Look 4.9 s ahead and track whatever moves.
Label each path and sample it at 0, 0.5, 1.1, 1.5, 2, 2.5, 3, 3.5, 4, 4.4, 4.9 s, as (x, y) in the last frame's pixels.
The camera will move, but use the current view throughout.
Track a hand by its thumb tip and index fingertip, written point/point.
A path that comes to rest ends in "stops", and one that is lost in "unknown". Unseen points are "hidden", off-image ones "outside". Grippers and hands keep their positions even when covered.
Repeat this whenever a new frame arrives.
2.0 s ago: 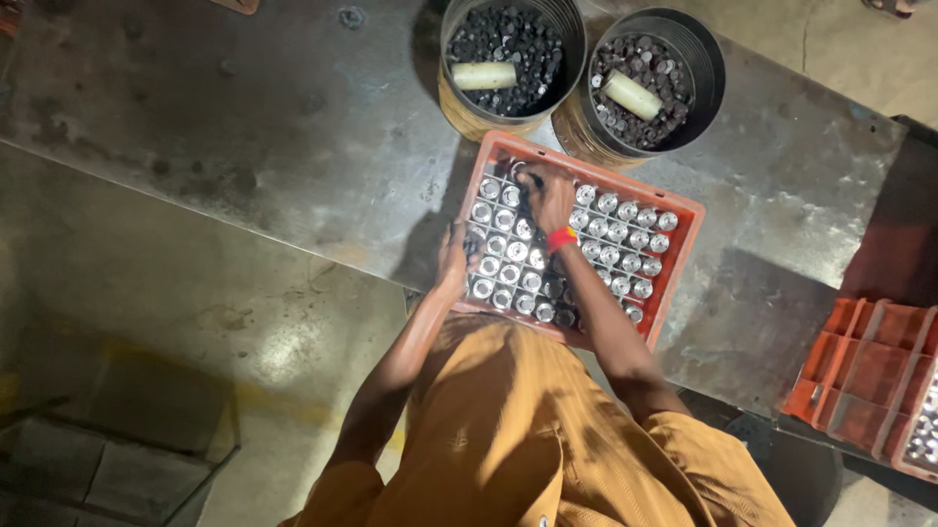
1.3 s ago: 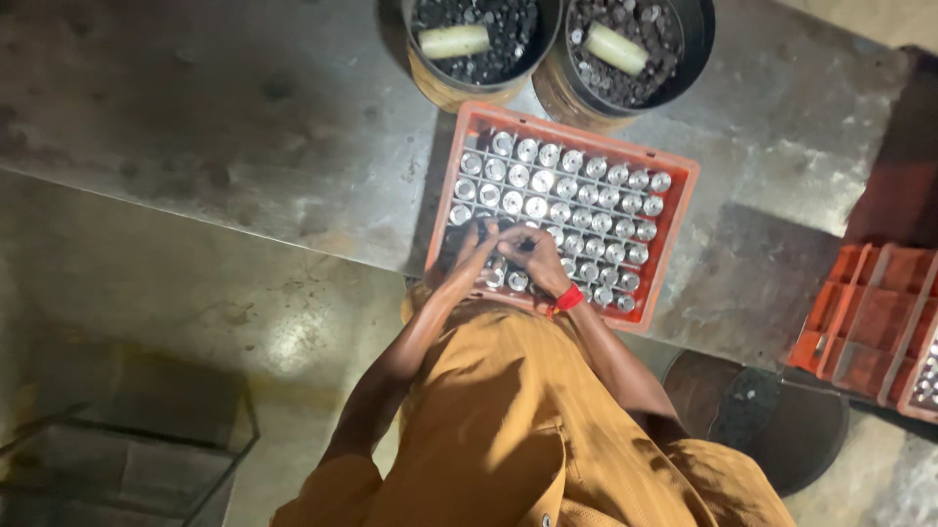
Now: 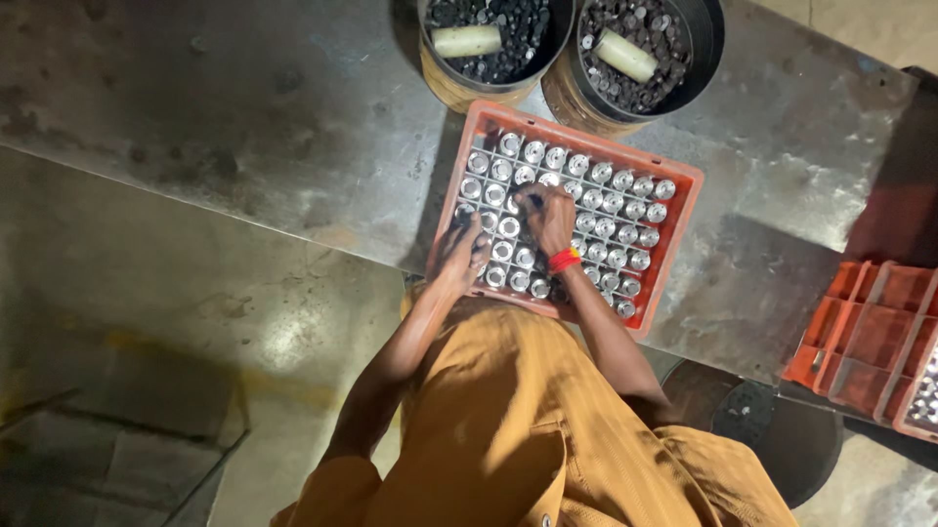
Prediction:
handful of small dark metal discs: (476, 243) (484, 231) (496, 219) (482, 227) (497, 235) (485, 253) (493, 247) hidden hidden hidden hidden
handful of small dark metal discs: hidden hidden hidden hidden hidden hidden hidden hidden hidden (591, 94) (646, 72)
left hand: (477, 215)/(483, 226) (483, 212)/(493, 215) (498, 207)/(502, 194) (486, 207)/(488, 202) (502, 217)/(499, 199) (481, 235)/(485, 231) (498, 241)/(499, 227) (502, 242)/(506, 238) (493, 234)/(495, 228) (489, 224)/(491, 218) (483, 223)/(483, 216)
right hand: (518, 198)/(521, 195) (519, 207)/(521, 200) (518, 202)/(510, 193) (536, 158)/(538, 153) (502, 240)/(499, 228) (552, 240)/(556, 236) (531, 230)/(536, 223) (534, 213)/(537, 207) (628, 64)/(627, 57) (578, 100)/(575, 73) (663, 32)/(653, 32)

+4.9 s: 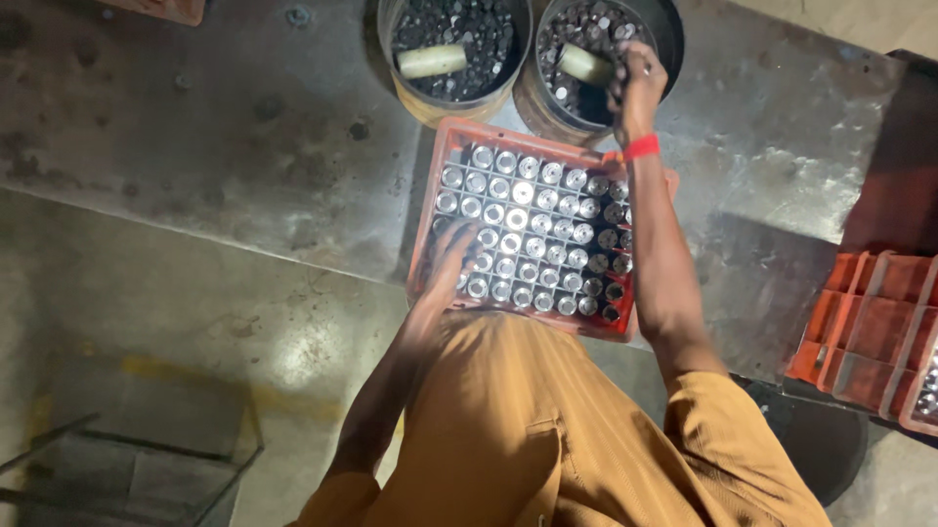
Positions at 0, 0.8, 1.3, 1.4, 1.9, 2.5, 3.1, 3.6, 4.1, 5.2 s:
handful of small dark metal discs: (620, 76) (497, 238) (480, 247) (479, 246) (490, 233) (485, 243) (496, 270) (512, 258) (492, 259) (507, 240)
left hand: (470, 234)/(471, 227) (496, 227)/(506, 221) (471, 223)/(477, 228) (475, 222)/(483, 226) (495, 218)/(497, 218) (481, 222)/(492, 215) (501, 251)/(504, 255) (523, 251)/(523, 242) (491, 234)/(496, 237) (510, 229)/(517, 217)
right hand: (632, 36)/(624, 36) (492, 242)/(490, 234) (529, 201)/(531, 195) (524, 194)/(530, 188) (519, 216)/(522, 204) (535, 164)/(541, 159) (541, 261)/(542, 256) (532, 259)/(525, 241) (539, 221)/(543, 217) (544, 210)/(542, 200)

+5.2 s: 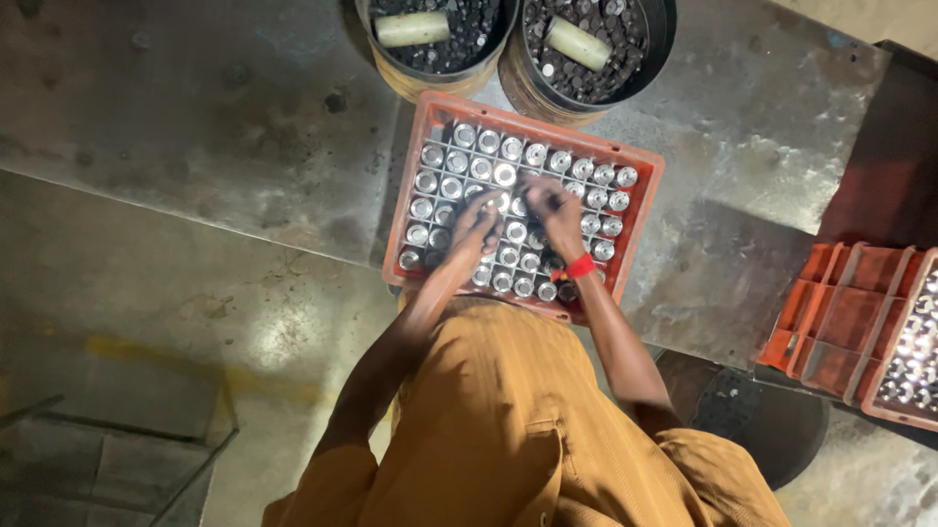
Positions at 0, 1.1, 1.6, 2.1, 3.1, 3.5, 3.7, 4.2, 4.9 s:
handful of small dark metal discs: (490, 222) (499, 250) (478, 259) (503, 260) (503, 233) (492, 231) hidden hidden hidden
left hand: (493, 211)/(500, 199) (502, 229)/(508, 232) (471, 234)/(481, 249) (503, 242)/(508, 232) (510, 226)/(511, 205) (492, 216)/(489, 214) (503, 220)/(505, 219) (491, 212)/(488, 207) (480, 218)/(482, 213)
right hand: (528, 193)/(525, 182) (530, 242)/(533, 228) (531, 236)/(536, 231) (507, 267)/(505, 256) (533, 216)/(529, 209) (550, 188)/(554, 183) (550, 178)/(553, 173) (554, 181)/(562, 169) (571, 65)/(574, 63)

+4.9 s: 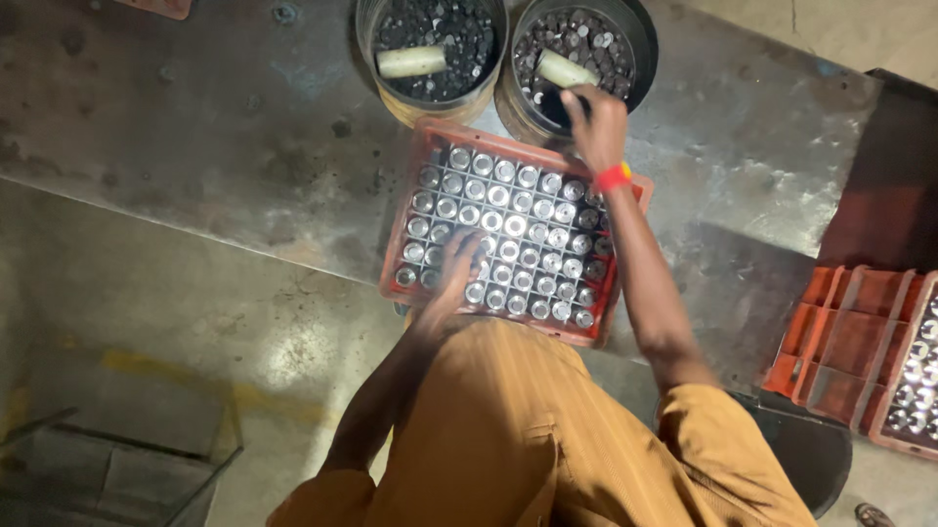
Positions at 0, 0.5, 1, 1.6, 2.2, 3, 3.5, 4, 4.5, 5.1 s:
handful of small dark metal discs: hidden (557, 95) (580, 122) (526, 269) (503, 280) (502, 271) (519, 271) (497, 265) (515, 261) (500, 265)
left hand: (480, 239)/(482, 234) (471, 237)/(474, 232) (480, 224)/(484, 222) (533, 248)/(543, 254) (503, 254)/(512, 255) (501, 246)/(511, 250) (531, 253)/(547, 251) (496, 237)/(503, 248) (516, 240)/(525, 233) (503, 237)/(510, 246)
right hand: (565, 94)/(568, 92) (545, 92)/(551, 85) (593, 90)/(574, 113) (558, 252)/(560, 240) (552, 248)/(555, 244) (558, 225)/(560, 220) (529, 266)/(525, 257) (561, 208)/(565, 203) (525, 250)/(524, 238) (571, 182)/(575, 176)

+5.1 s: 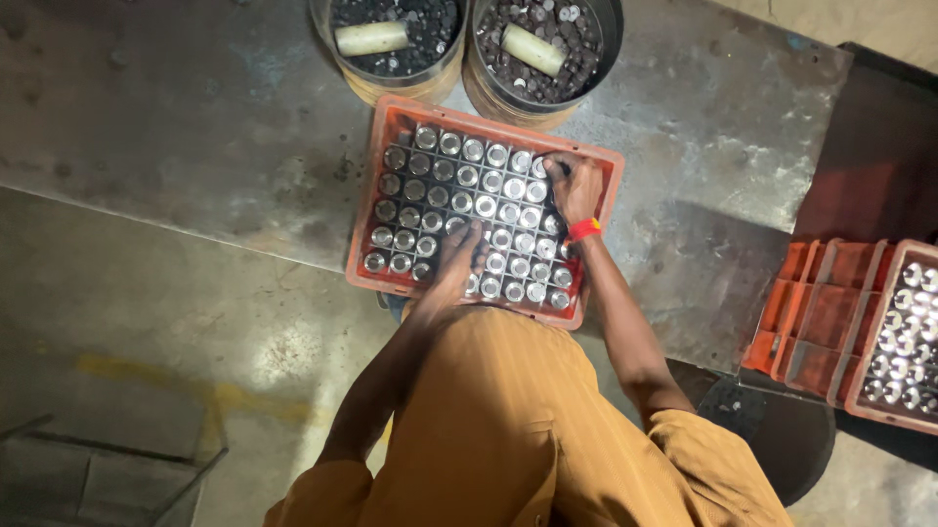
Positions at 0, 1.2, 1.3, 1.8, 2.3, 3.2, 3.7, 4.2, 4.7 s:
handful of small dark metal discs: (478, 252) (506, 256) (514, 256) (496, 256) (500, 257) (500, 243) (492, 251) hidden hidden
left hand: (479, 223)/(487, 232) (514, 244)/(521, 232) (525, 249)/(530, 238) (500, 234)/(506, 235) (508, 230)/(516, 229) (500, 221)/(507, 226) (497, 224)/(504, 218) (484, 225)/(510, 225) (482, 230)/(524, 238)
right hand: (546, 164)/(550, 159) (538, 248)/(539, 233) (530, 252)/(529, 238) (552, 217)/(556, 216) (545, 225)/(548, 212) (559, 197)/(565, 186) (575, 169)/(575, 166) (575, 257)/(581, 248) (559, 250)/(563, 239)

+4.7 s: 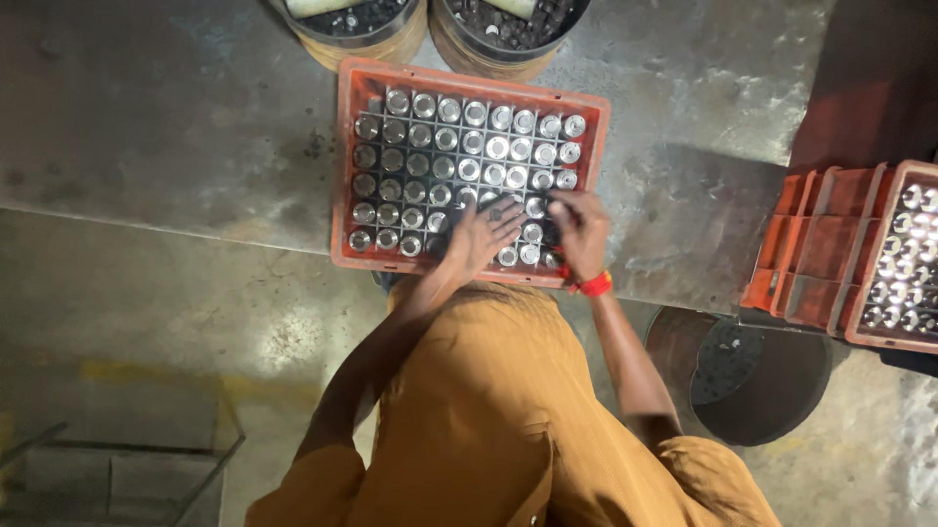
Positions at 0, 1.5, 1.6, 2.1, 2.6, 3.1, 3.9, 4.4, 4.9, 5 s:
handful of small dark metal discs: hidden hidden (503, 32) outside (492, 223) (492, 227) (463, 226) (448, 229) (458, 222) (465, 215)
left hand: (469, 196)/(513, 199) (420, 198)/(448, 198) (418, 196)/(446, 197) (407, 194)/(433, 193) (491, 207)/(519, 208) (492, 204)/(501, 213) (456, 200)/(464, 200) (447, 207)/(453, 217) (454, 200)/(463, 208) (454, 201)/(453, 190)
right hand: (550, 208)/(553, 196) (480, 42)/(478, 38) (482, 33)/(477, 21) outside (486, 214)/(495, 207) (566, 168)/(570, 161) (463, 226)/(465, 217) (579, 131)/(592, 124) (603, 126)/(615, 130) (574, 163)/(552, 176)

